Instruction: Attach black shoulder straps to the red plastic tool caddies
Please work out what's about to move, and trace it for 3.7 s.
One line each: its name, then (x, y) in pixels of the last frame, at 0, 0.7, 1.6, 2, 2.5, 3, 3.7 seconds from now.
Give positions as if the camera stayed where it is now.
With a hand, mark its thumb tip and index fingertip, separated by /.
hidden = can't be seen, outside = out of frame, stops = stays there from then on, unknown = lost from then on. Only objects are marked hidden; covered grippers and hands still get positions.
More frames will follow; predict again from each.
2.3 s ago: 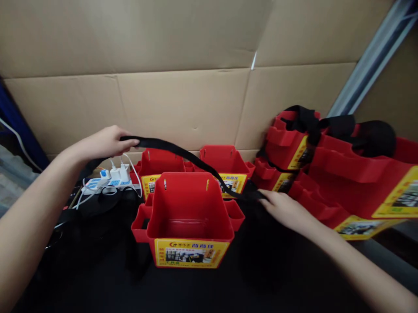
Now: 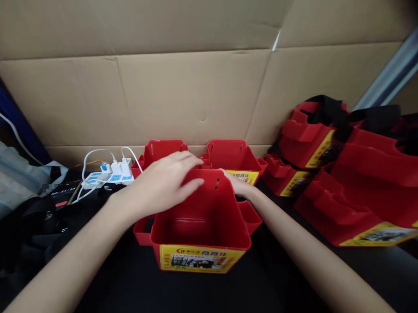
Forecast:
red plastic tool caddy with yellow label: (199, 223) (180, 228) stops
left hand: (194, 179)/(199, 167) (182, 178)/(195, 184) stops

